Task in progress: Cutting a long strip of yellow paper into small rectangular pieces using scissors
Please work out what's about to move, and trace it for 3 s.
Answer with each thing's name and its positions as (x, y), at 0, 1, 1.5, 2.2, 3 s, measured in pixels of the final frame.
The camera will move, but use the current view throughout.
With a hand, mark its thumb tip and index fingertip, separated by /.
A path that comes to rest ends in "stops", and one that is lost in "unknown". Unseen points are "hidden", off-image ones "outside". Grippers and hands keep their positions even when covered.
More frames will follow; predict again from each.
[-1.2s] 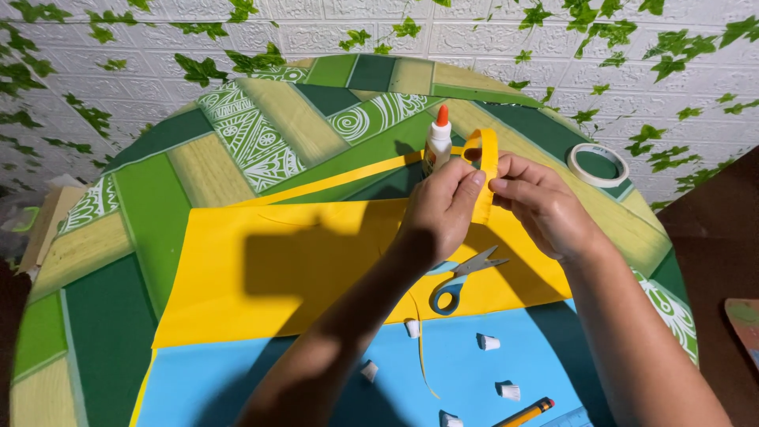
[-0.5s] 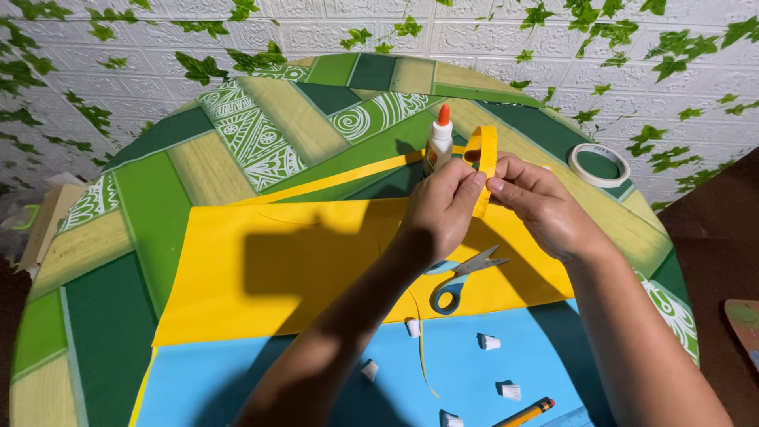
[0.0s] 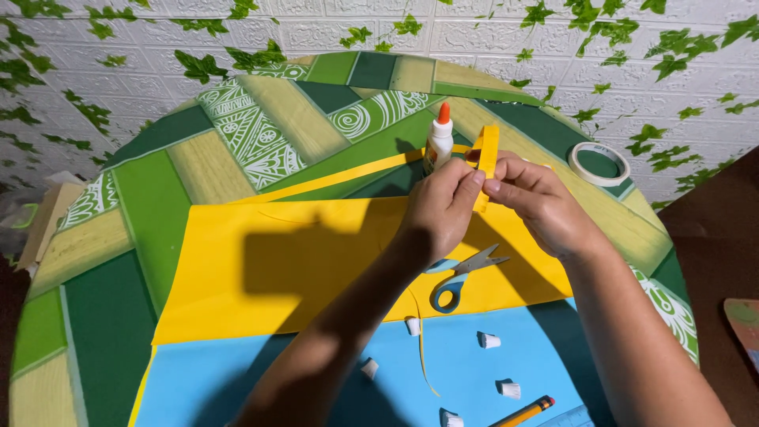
right hand: (485, 181)/(483, 191) (481, 188)/(482, 193) (489, 187)/(482, 193) (499, 174)/(487, 187) (525, 173)/(478, 145)

